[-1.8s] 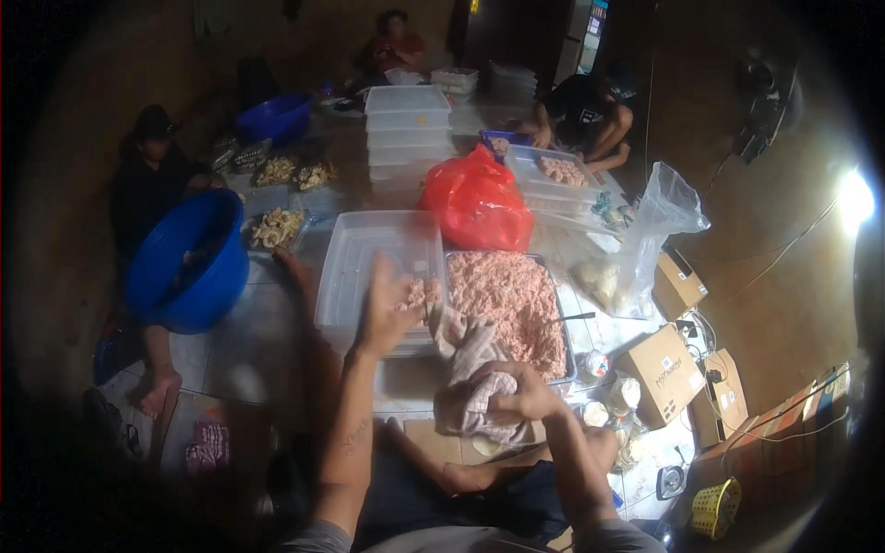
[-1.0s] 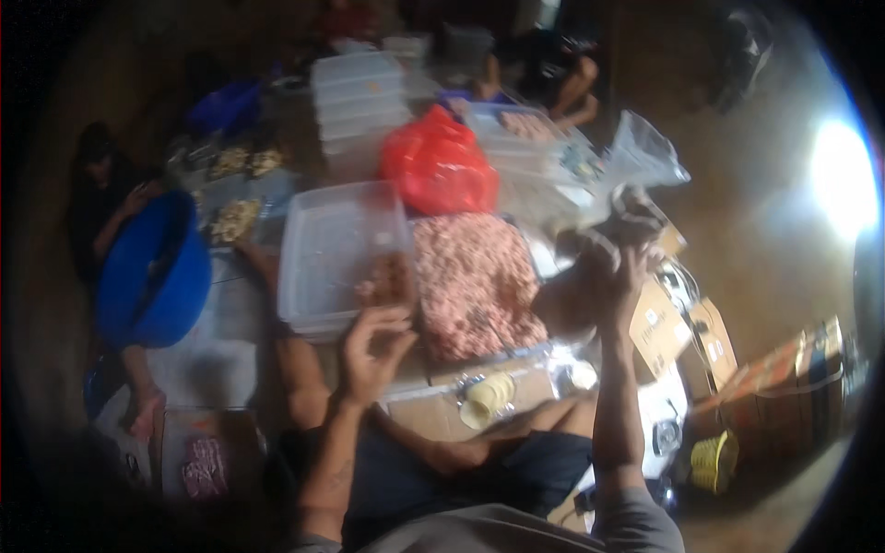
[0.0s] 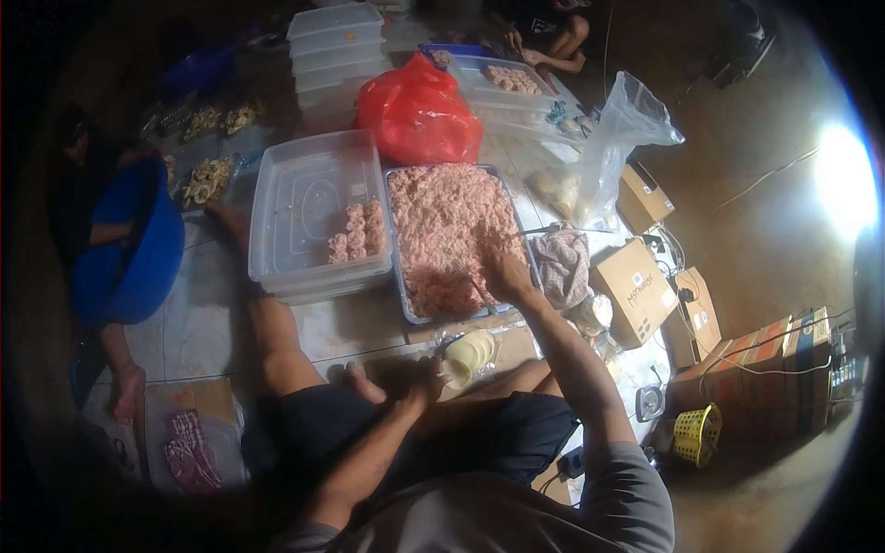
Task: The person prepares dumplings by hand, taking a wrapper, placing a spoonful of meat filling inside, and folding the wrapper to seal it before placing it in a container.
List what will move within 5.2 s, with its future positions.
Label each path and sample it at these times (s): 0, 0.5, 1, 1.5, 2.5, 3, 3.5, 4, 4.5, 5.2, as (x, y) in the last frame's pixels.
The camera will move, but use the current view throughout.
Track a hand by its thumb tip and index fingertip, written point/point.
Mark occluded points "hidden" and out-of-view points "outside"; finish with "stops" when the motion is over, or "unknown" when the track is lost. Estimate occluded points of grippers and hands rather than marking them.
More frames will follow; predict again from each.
metal fork: hidden hidden hidden hidden (475, 267) (459, 292) (447, 329) (468, 349) (422, 340) (412, 357)
dumpling wrapper with meat filling: hidden hidden hidden hidden hidden (434, 347) (433, 346) (379, 354) (392, 341) (379, 351)
left hand: (451, 382)/(436, 367) (463, 380)/(452, 363) (456, 372)/(447, 367) (452, 376)/(441, 375) (439, 385)/(433, 377) (426, 344)/(432, 348) (439, 351)/(446, 342) (345, 341)/(379, 332) (338, 322)/(398, 310) (334, 327)/(397, 316)
right hand: (478, 267)/(486, 245) (508, 249)/(506, 246) (455, 231)/(455, 231) (454, 256)/(454, 258) (495, 273)/(496, 275) (458, 307)/(464, 311) (449, 341)/(447, 345) (468, 356)/(465, 359) (445, 355)/(435, 342) (435, 371)/(420, 359)

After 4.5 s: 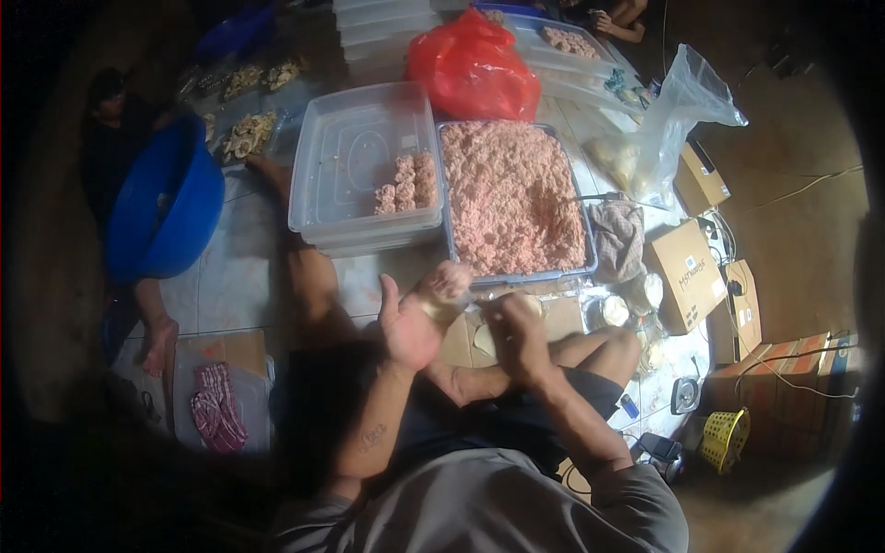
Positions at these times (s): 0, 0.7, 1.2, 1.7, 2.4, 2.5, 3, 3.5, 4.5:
metal fork: (470, 300) (458, 317) (457, 305) (472, 283) (493, 278) (489, 277) (490, 286) (502, 240) (473, 303)
dumpling wrapper with meat filling: (438, 299) (424, 308) (420, 304) (436, 306) (433, 298) (429, 300) (454, 301) (471, 273) (445, 289)
left hand: (382, 275)/(447, 266) (378, 280)/(446, 272) (380, 280)/(433, 274) (406, 273)/(454, 288) (399, 263)/(457, 271) (395, 264)/(454, 271) (413, 262)/(474, 269) (439, 220)/(497, 220) (403, 258)/(459, 251)
right hand: (493, 318)/(484, 303) (481, 334)/(466, 320) (490, 322)/(482, 307) (507, 285)/(513, 294) (521, 283)/(518, 279) (517, 292)/(514, 288) (512, 298)/(509, 294) (525, 261)/(523, 255) (507, 324)/(496, 314)

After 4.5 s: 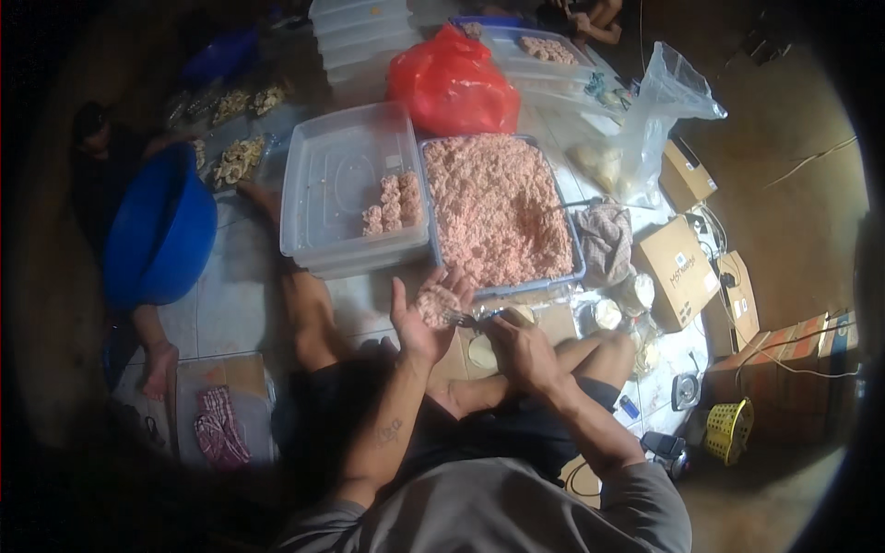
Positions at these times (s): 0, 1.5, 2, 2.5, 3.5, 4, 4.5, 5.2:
metal fork: (465, 319) (468, 304) (485, 306) (481, 286) (483, 320) (478, 323) (480, 323) (468, 323)
dumpling wrapper with meat filling: (437, 307) (433, 307) (429, 323) (444, 332) (431, 313) stops
left hand: (395, 279)/(449, 269) (396, 283)/(440, 283) (401, 284)/(441, 283) (454, 331)/(453, 318) (459, 319)/(442, 300) (467, 325)/(446, 304) (457, 320)/(435, 302) (461, 322)/(442, 305)
right hand: (498, 338)/(487, 328) (497, 326)/(490, 311) (507, 313)/(507, 313) (494, 301)/(484, 302) (504, 332)/(494, 324) (496, 341)/(490, 336) (496, 338)/(489, 332) (501, 335)/(492, 319)

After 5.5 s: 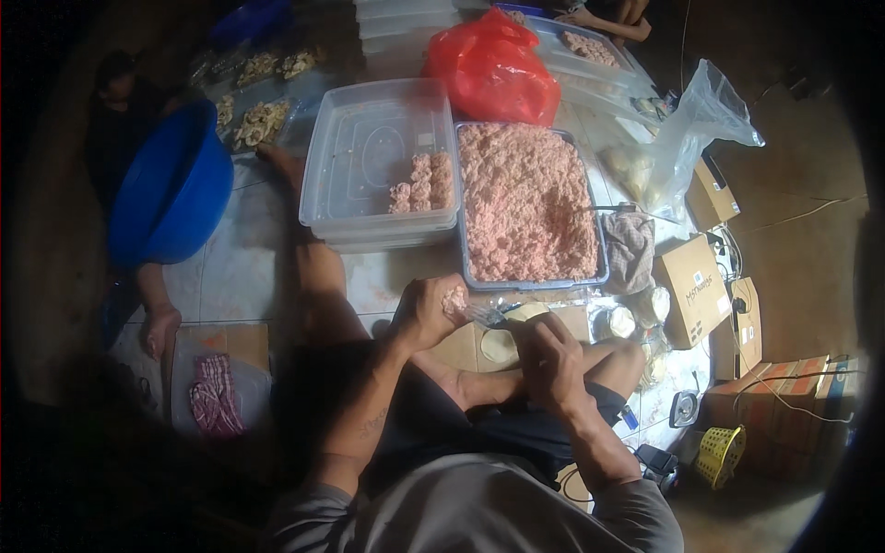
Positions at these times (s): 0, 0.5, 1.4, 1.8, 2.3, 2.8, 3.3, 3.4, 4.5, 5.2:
metal fork: (487, 317) (514, 250) (480, 307) (501, 308) (490, 313) (508, 309) (505, 314) (484, 323) (476, 317) (549, 268)
dumpling wrapper with meat filling: (455, 300) (451, 309) (459, 305) (449, 300) (452, 306) (444, 307) (435, 308) (448, 312) (454, 309) (457, 309)
left hand: (474, 309)/(461, 300) (484, 339)/(474, 305) (485, 327)/(477, 304) (476, 311)/(465, 299) (482, 310)/(464, 301) (470, 312)/(461, 304) (474, 316)/(466, 300) (474, 318)/(466, 300) (480, 307)/(460, 302) (485, 329)/(463, 309)
right hand: (523, 339)/(513, 320) (534, 256)/(528, 253) (523, 324)/(509, 313) (533, 325)/(521, 312) (519, 328)/(513, 318) (529, 329)/(523, 316) (519, 332)/(514, 324) (513, 335)/(508, 326) (508, 335)/(500, 324) (558, 275)/(553, 275)

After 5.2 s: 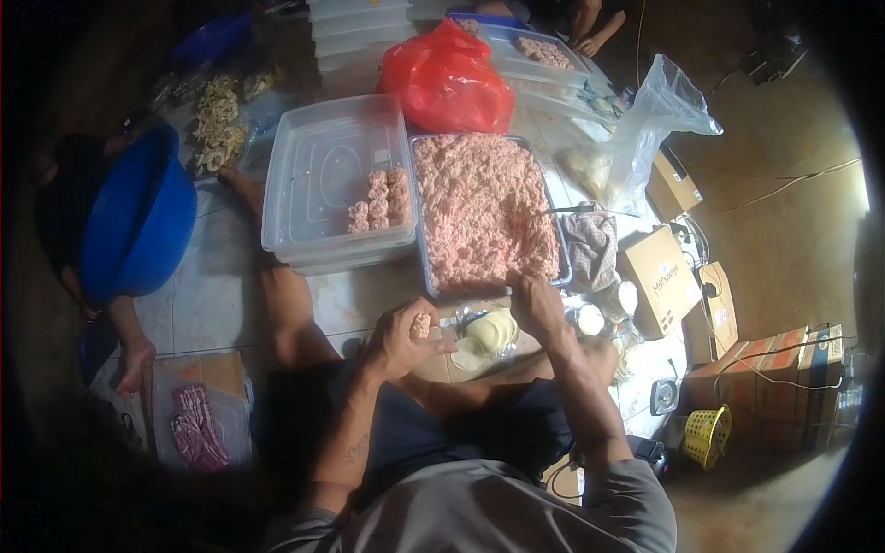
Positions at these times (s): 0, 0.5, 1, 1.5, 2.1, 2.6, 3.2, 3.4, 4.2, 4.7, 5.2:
metal fork: (509, 275) (459, 325) (443, 315) (464, 309) (515, 237) (572, 301) hidden hidden hidden (491, 245) (452, 304)
dumpling wrapper with meat filling: (420, 325) (411, 322) (410, 316) (391, 324) (321, 226) (349, 202) (374, 181) stops
dumpling wrapper with meat filling: hidden hidden hidden hidden hidden hidden hidden hidden (469, 349) (452, 304) (426, 295)
left hand: (450, 341)/(427, 324) (437, 328)/(425, 319) (441, 326)/(426, 311) (429, 326)/(419, 317) (350, 234)/(338, 213) (381, 170)/(352, 195) (474, 348)/(465, 330) (475, 350)/(472, 328) (475, 331)/(465, 336) (392, 282)/(452, 281) (373, 270)/(438, 258)
right hand: (518, 281)/(514, 281) (486, 336)/(473, 327) (476, 339)/(466, 327) (491, 339)/(484, 325) (534, 268)/(532, 260) (581, 325)/(581, 315) (491, 214)/(490, 213) (453, 226)/(456, 229) (455, 202)/(453, 209) (505, 251)/(502, 253) (472, 331)/(465, 316)

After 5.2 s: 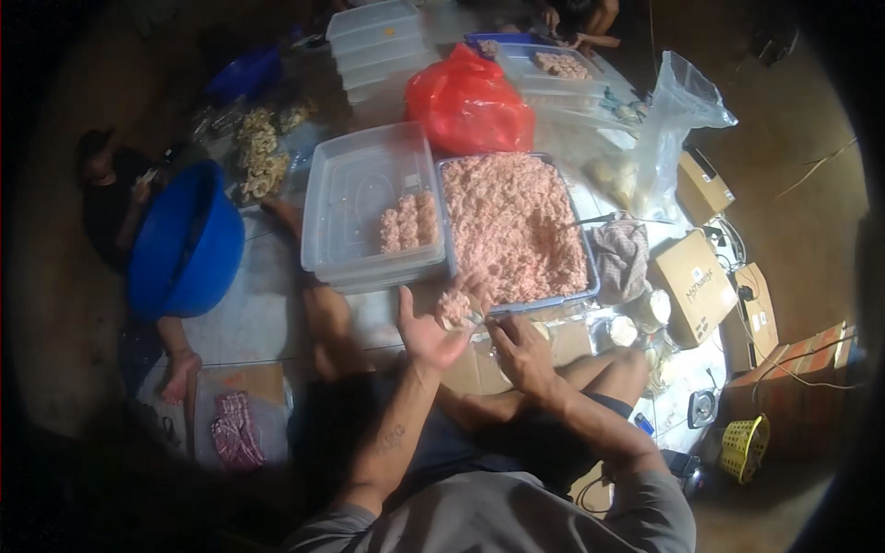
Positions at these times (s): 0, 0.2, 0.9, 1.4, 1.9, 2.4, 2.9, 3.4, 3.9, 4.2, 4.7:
metal fork: (480, 317) (489, 329) (475, 320) (460, 353) (463, 323) (479, 334) (481, 341) (488, 341) (468, 340) (481, 347) (478, 328)
dumpling wrapper with meat filling: (455, 308) (424, 312) (441, 335) (419, 325) (456, 354) (438, 321) (428, 315) (430, 315) (439, 335) (425, 341) (420, 330)
left hand: (405, 286)/(466, 274) (381, 300)/(432, 281) (384, 305)/(459, 306) (375, 315)/(425, 292) (405, 305)/(451, 298) (464, 329)/(451, 317) (458, 329)/(439, 318) (463, 338)/(440, 318) (469, 335)/(453, 322) (457, 357)/(435, 318) (467, 341)/(439, 325)
right hand: (500, 343)/(493, 328) (513, 349)/(504, 331) (503, 341)/(480, 325) (481, 361)/(471, 349) (466, 348)/(461, 342) (488, 345)/(477, 341) (489, 356)/(477, 353) (498, 346)/(490, 345) (482, 361)/(473, 354) (490, 366)/(478, 364) (500, 360)/(493, 342)

